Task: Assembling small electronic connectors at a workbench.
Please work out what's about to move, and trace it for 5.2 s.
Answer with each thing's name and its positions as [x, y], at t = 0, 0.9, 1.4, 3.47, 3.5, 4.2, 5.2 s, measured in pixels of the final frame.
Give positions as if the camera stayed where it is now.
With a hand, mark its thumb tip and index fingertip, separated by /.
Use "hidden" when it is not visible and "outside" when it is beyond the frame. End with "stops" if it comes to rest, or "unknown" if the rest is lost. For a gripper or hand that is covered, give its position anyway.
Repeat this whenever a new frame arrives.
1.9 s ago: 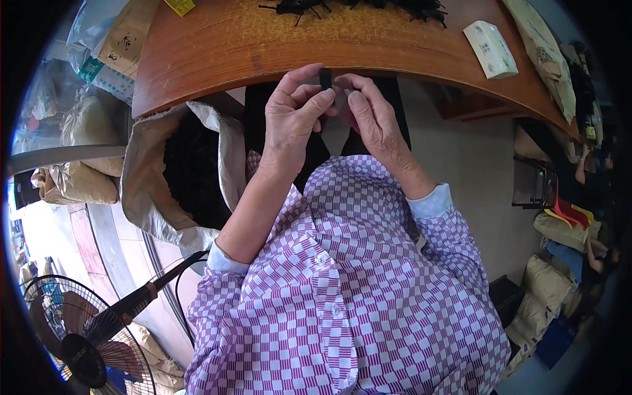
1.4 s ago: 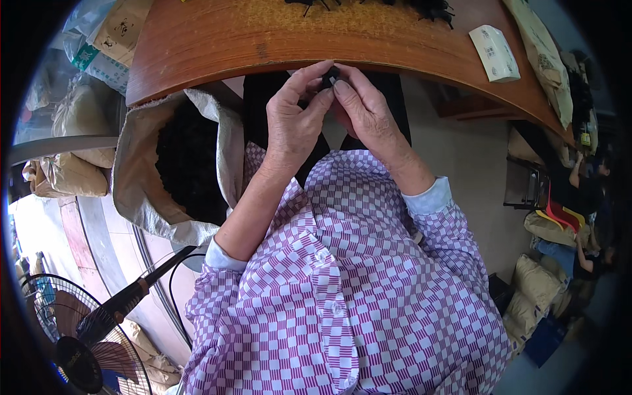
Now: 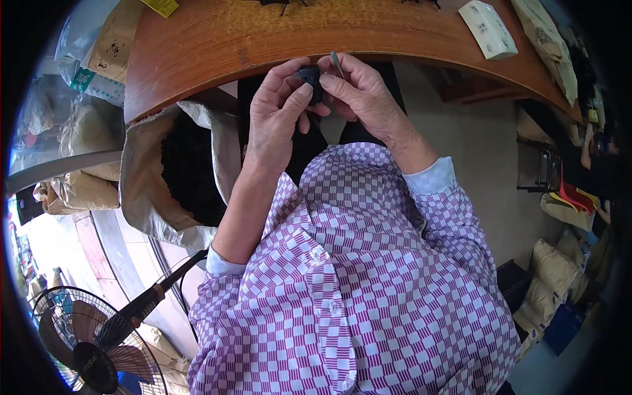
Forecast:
small metal blade tool: [337, 64] [292, 92] [255, 107] [313, 73] [312, 74] [294, 74] [337, 65]
black plastic connector: [310, 83] [282, 90] [246, 107] hidden hidden hidden hidden
black plastic connector: hidden hidden hidden [302, 75] [302, 75] [289, 78] [320, 88]
left hand: [309, 86]/[306, 62] [293, 100]/[285, 83] [256, 114]/[250, 99] [312, 82]/[306, 63] [311, 82]/[304, 64] [293, 88]/[286, 68] [320, 90]/[330, 69]
right hand: [326, 73]/[320, 69] [295, 93]/[296, 96] [257, 109]/[258, 107] [317, 74]/[310, 77] [317, 75]/[310, 79] [296, 80]/[293, 76] [324, 81]/[313, 77]

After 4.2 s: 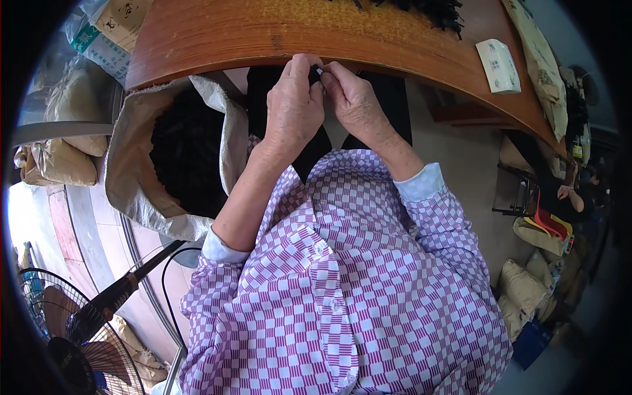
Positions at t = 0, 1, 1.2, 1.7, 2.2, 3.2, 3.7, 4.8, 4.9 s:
small metal blade tool: [320, 72] [366, 73] [360, 73] [318, 76] [277, 70] [330, 71] [337, 93] [329, 84] [348, 80]
black plastic connector: [314, 75] [346, 92] [338, 89] [314, 73] [275, 70] hidden hidden hidden hidden
black plastic connector: hidden hidden hidden hidden hidden [299, 64] [315, 84] [303, 77] [308, 77]
left hand: [314, 85]/[313, 64] [347, 94]/[357, 75] [342, 99]/[352, 74] [313, 86]/[315, 60] [274, 82]/[274, 55] [302, 71]/[291, 45] [330, 93]/[322, 72] [315, 83]/[313, 63] [314, 81]/[314, 57]
right hand: [322, 78]/[317, 74] [354, 86]/[340, 79] [340, 86]/[335, 77] [325, 74]/[312, 64] [278, 70]/[266, 62] [323, 80]/[319, 73] [345, 94]/[341, 88] [337, 81]/[330, 80] [341, 86]/[333, 88]

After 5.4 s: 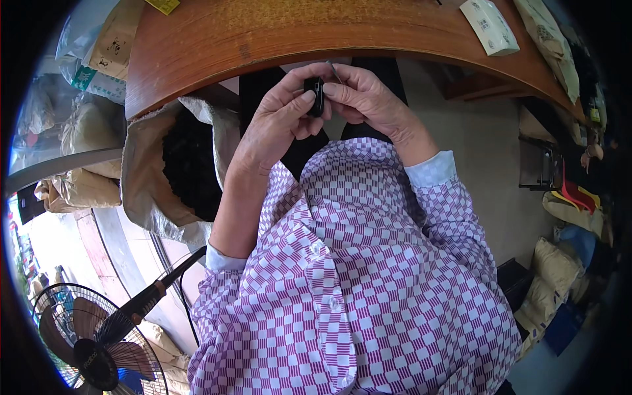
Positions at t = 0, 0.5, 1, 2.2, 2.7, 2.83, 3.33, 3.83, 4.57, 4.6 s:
small metal blade tool: [334, 72] [324, 74] [290, 83] outside [321, 21] [318, 31] [305, 83] [284, 84] [324, 64] [323, 64]
black plastic connector: [314, 96] [305, 94] [283, 94] hidden hidden hidden hidden hidden hidden hidden
black plastic connector: hidden hidden hidden hidden [289, 58] [295, 67] [298, 80] [281, 87] [282, 82] [286, 84]
left hand: [311, 88]/[324, 69] [308, 101]/[311, 76] [284, 104]/[280, 76] [175, 130]/[157, 115] [276, 61]/[287, 46] [281, 69]/[292, 55] [304, 92]/[298, 68] [288, 94]/[282, 70] [276, 86]/[278, 65] [279, 87]/[282, 65]
right hand: [327, 84]/[315, 81] [313, 92]/[304, 84] [293, 86]/[282, 87] outside [316, 78]/[309, 67] [318, 92]/[309, 81] [311, 82]/[300, 71] [287, 85]/[277, 75] [312, 77]/[306, 80] [312, 76]/[306, 79]

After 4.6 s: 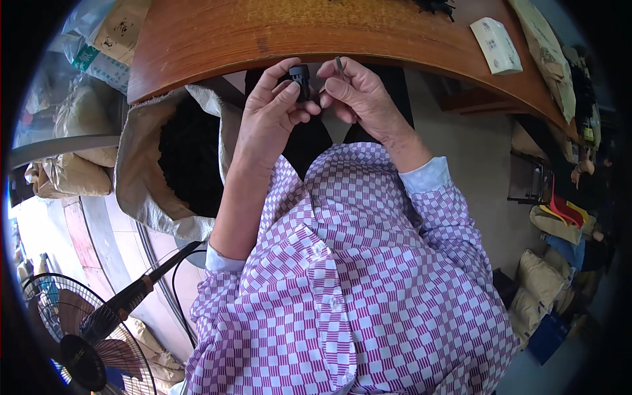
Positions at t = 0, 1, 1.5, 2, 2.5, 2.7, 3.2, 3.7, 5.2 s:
small metal blade tool: [340, 67] [307, 91] [258, 86] [307, 70] [358, 59] [365, 70] [361, 72] [322, 75] [359, 89]
black plastic connector: [300, 82] [297, 88] [248, 90] hidden hidden hidden hidden hidden hidden
black plastic connector: outside outside outside outside [332, 65] [343, 72] [341, 78] [318, 72] [340, 107]
left hand: [294, 84]/[298, 63] [309, 97]/[302, 81] [254, 96]/[242, 81] [234, 96]/[213, 70] [335, 79]/[330, 51] [342, 90]/[341, 58] [336, 92]/[343, 62] [316, 87]/[320, 58] [335, 121]/[339, 90]
right hand: [328, 77]/[321, 80] [310, 94]/[305, 100] [261, 90]/[255, 91] [340, 9]/[337, 3] [343, 71]/[343, 70] [347, 77]/[349, 74] [346, 78]/[343, 73] [328, 75]/[316, 63] [342, 101]/[342, 103]

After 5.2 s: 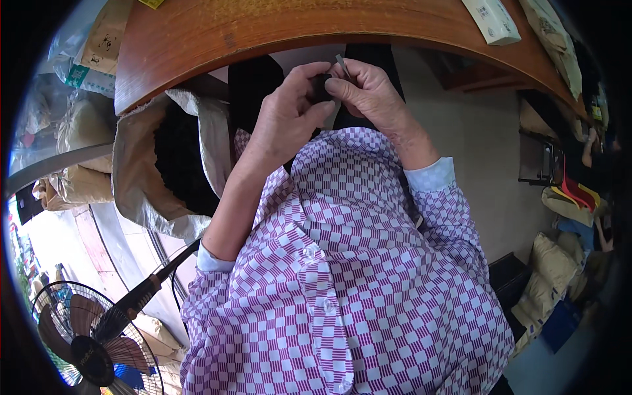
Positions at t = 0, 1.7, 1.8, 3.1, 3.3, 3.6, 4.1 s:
small metal blade tool: [344, 67] hidden hidden hidden hidden hidden [361, 29]
black plastic connector: hidden hidden hidden outside outside outside [339, 51]
left hand: [322, 105]/[325, 71] [265, 20]/outside [289, 4]/outside outside outside [315, 7]/[314, 12] [321, 55]/[328, 53]
right hand: [326, 82]/[327, 84] outside outside outside outside outside [356, 33]/[334, 41]

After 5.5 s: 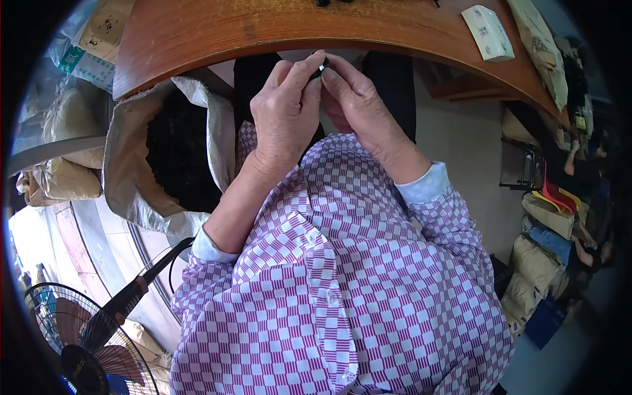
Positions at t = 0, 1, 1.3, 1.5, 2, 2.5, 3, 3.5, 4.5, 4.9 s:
small metal blade tool: [322, 68] [360, 65] [351, 71] [337, 76] [301, 86] [331, 29] outside [346, 17] [317, 100] [315, 90]
black plastic connector: [318, 72] [332, 84] [327, 88] [316, 90] [291, 84] [181, 108] hidden hidden hidden hidden
black plastic connector: outside outside outside outside outside outside outside [335, 88] [303, 95] [310, 91]
left hand: [315, 82]/[320, 56] [320, 82]/[329, 62] [329, 99]/[331, 71] [325, 104]/[323, 75] [299, 95]/[293, 76] [198, 108]/[180, 97] [197, 96]/[187, 82] [305, 69]/[337, 73] [317, 108]/[309, 84] [309, 101]/[310, 80]
right hand: [329, 71]/[313, 58] [354, 76]/[339, 73] [338, 82]/[333, 89] [322, 86]/[320, 94] [303, 88]/[302, 96] [308, 18]/[329, 10] [353, 1]/[352, 2] [344, 95]/[330, 71] [322, 102]/[316, 100] [319, 95]/[314, 91]

